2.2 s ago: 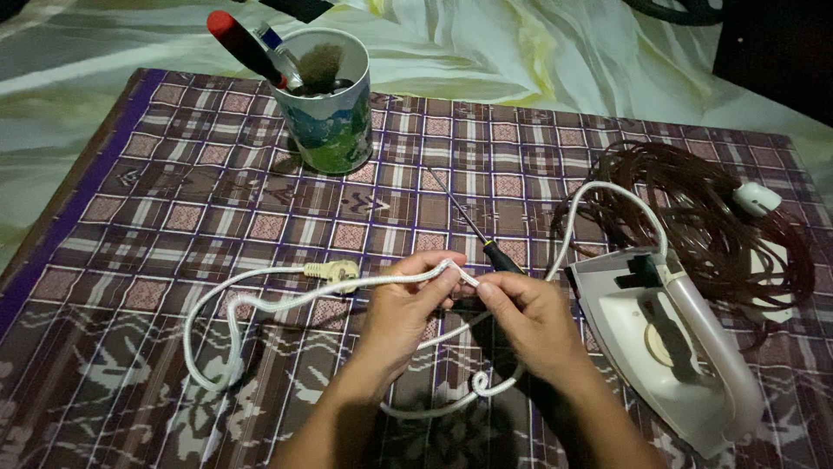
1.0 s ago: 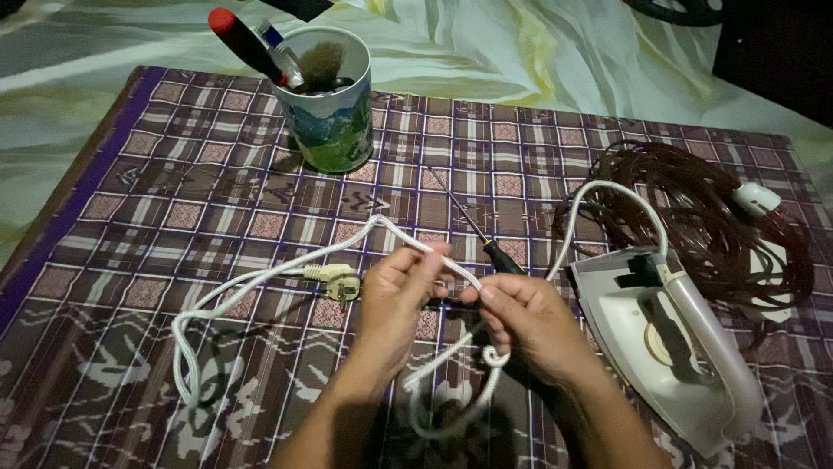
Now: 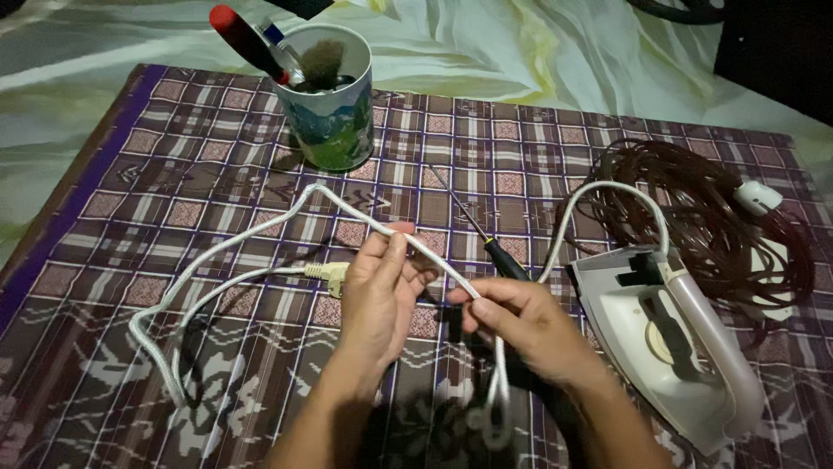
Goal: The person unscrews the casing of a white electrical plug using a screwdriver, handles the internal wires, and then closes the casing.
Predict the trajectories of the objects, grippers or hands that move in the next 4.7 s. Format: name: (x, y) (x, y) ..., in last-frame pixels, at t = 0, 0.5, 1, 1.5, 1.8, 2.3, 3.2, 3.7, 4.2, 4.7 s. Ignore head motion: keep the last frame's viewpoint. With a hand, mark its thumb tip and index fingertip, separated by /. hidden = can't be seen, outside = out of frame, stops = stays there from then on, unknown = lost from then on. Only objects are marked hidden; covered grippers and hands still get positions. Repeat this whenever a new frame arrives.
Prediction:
white power cord with plug: (429, 254) (442, 261) (445, 268) (444, 265) (439, 268) (437, 260) (432, 256) (417, 254) (411, 259) (410, 257)
left hand: (403, 236)/(417, 229) (445, 260)/(451, 248) (442, 257)/(447, 241) (465, 278)/(471, 270) (449, 270)/(459, 263) (450, 271)/(451, 248) (453, 269)/(447, 242) (425, 248)/(439, 235) (438, 258)/(452, 254) (433, 256)/(449, 254)
right hand: (473, 308)/(452, 299) (473, 307)/(469, 284) (472, 297)/(475, 284) (492, 295)/(482, 278) (476, 304)/(470, 317) (478, 290)/(482, 316) (480, 285)/(471, 298) (503, 270)/(484, 279) (475, 289)/(472, 295) (483, 284)/(474, 272)

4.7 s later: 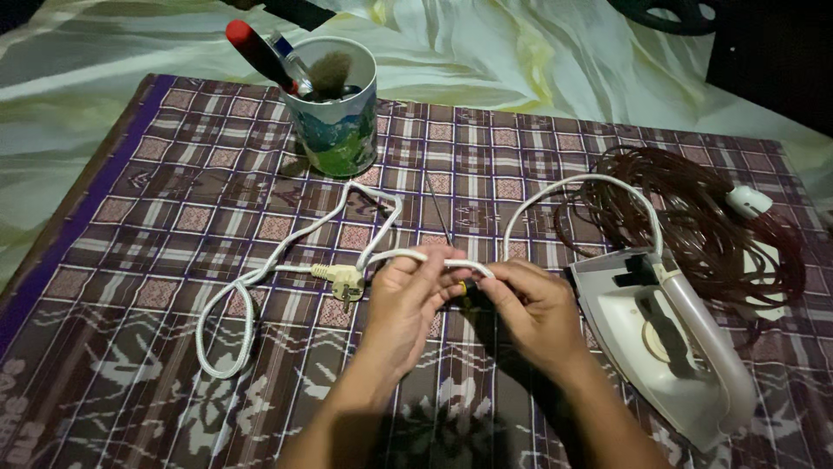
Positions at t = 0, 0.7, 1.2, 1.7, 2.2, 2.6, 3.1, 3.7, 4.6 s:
white power cord with plug: (414, 255) (412, 274) (401, 256) (399, 276) (408, 270) (411, 265) (382, 280) (379, 289) (382, 302)
left hand: (436, 255)/(452, 253) (468, 278)/(474, 263) (456, 268)/(457, 264) (466, 279)/(469, 290) (469, 283)/(467, 304) (472, 303)/(469, 322) (474, 287)/(467, 248) (478, 306)/(474, 284) (490, 308)/(489, 275)
right hand: (484, 282)/(476, 270) (480, 289)/(482, 271) (474, 301)/(467, 286) (493, 273)/(488, 271) (496, 269)/(483, 259) (502, 262)/(489, 259) (485, 280)/(475, 269) (499, 273)/(491, 246) (524, 258)/(506, 260)

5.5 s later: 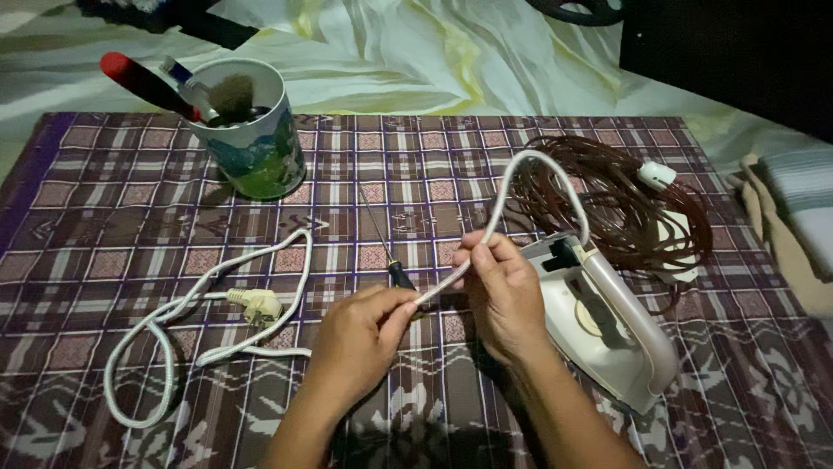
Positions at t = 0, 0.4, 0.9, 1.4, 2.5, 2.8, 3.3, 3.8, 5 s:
white clothes iron: (599, 318) (599, 318) (599, 318) (599, 318) (482, 276) (485, 283) (447, 294) (427, 318) (372, 261)
white power cord with plug: (293, 350) (270, 365) (254, 370) (226, 370) (197, 382) stops
left hand: (413, 305)/(418, 295) (421, 305)/(426, 290) (418, 301)/(426, 281) (409, 294)/(416, 280) (376, 271)/(334, 221) (320, 253)/(379, 258) (374, 279)/(416, 296) (368, 277)/(429, 292) (386, 300)/(341, 238)
right hand: (480, 247)/(468, 243) (462, 260)/(453, 250) (464, 261)/(457, 242) (480, 266)/(472, 254) (496, 331)/(487, 290) (500, 354)/(479, 321) (504, 329)/(475, 309) (485, 284)/(434, 253) (477, 282)/(449, 260)

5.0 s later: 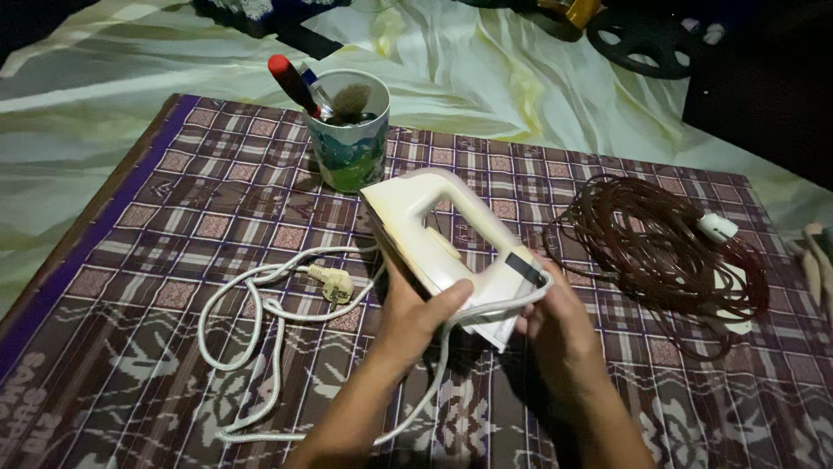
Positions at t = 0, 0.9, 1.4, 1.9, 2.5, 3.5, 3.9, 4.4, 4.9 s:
white clothes iron: (449, 254) (465, 253) (481, 261) (463, 246) (456, 258) (433, 255) (450, 270) (441, 283) (324, 303)
left hand: (461, 290)/(418, 231) (473, 295)/(401, 214) (454, 277)/(456, 261) (424, 254)/(415, 227) (392, 253)/(430, 245) (419, 259)/(428, 242) (414, 256)/(449, 254) (426, 273)/(435, 247) (348, 292)/(350, 261)
right hand: (546, 287)/(515, 265) (540, 289)/(517, 268) (528, 295)/(493, 288) (528, 289)/(500, 286) (527, 305)/(517, 283) (504, 324)/(515, 263) (483, 335)/(497, 273) (470, 352)/(483, 288) (429, 329)/(421, 301)

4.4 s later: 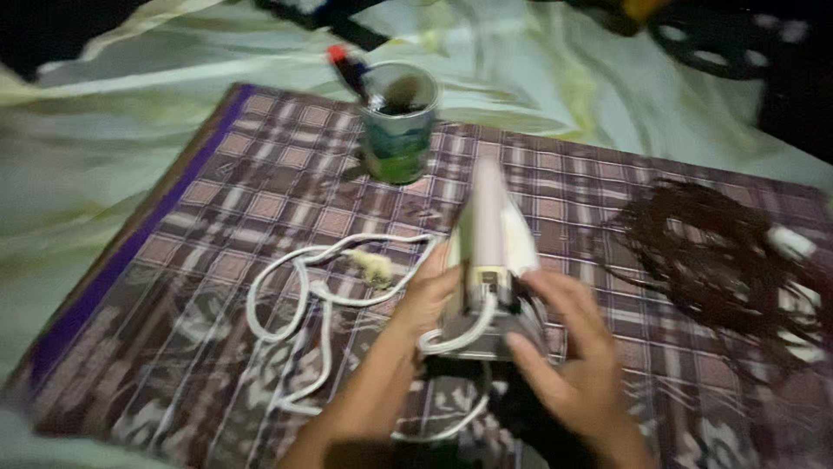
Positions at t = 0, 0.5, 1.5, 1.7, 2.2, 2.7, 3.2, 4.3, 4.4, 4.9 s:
white clothes iron: (489, 267) (382, 274) (209, 176) (252, 163) (265, 181) (333, 181) stops
white power cord with plug: (325, 315) (325, 315) (183, 303) (211, 262) (218, 276) stops
left hand: (472, 259)/(482, 234) (395, 270)/(397, 242) (240, 175)/(241, 160) (275, 154)/(281, 148) (289, 175)/(296, 179) (250, 204)/(254, 208) unknown
right hand: (513, 338)/(532, 276) (471, 314)/(464, 286) (259, 292)/(258, 282) (268, 312)/(267, 281) (541, 290)/(540, 271) (632, 269)/(634, 251) (689, 336)/(695, 317) (600, 348)/(639, 302) stops

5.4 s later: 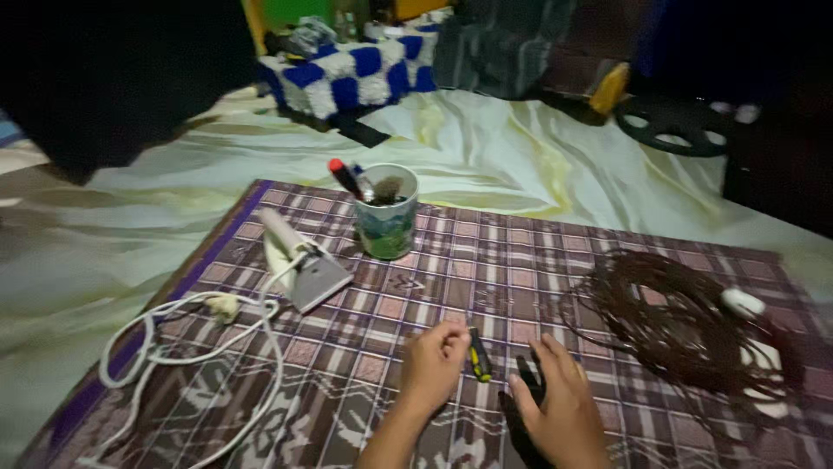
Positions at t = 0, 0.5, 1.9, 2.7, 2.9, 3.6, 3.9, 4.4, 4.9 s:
black and yellow screwdriver: (472, 334) (472, 334) (472, 334) (472, 334) (472, 334) (472, 334) (472, 334) (476, 330) (443, 309)
left hand: (465, 336)/(463, 334) (468, 337)/(466, 338) (476, 349)/(473, 346) (477, 347)/(473, 345) (477, 347)/(474, 345) (476, 347)/(472, 345) (476, 347)/(472, 343) (498, 373)/(486, 336) (433, 346)/(425, 311)
right hand: (516, 379)/(537, 339) (501, 387)/(511, 358) (498, 388)/(504, 359) (498, 387)/(505, 359) (498, 388)/(505, 359) (497, 388)/(504, 360) (498, 386)/(504, 360) (569, 350)/(582, 323) (628, 350)/(659, 317)

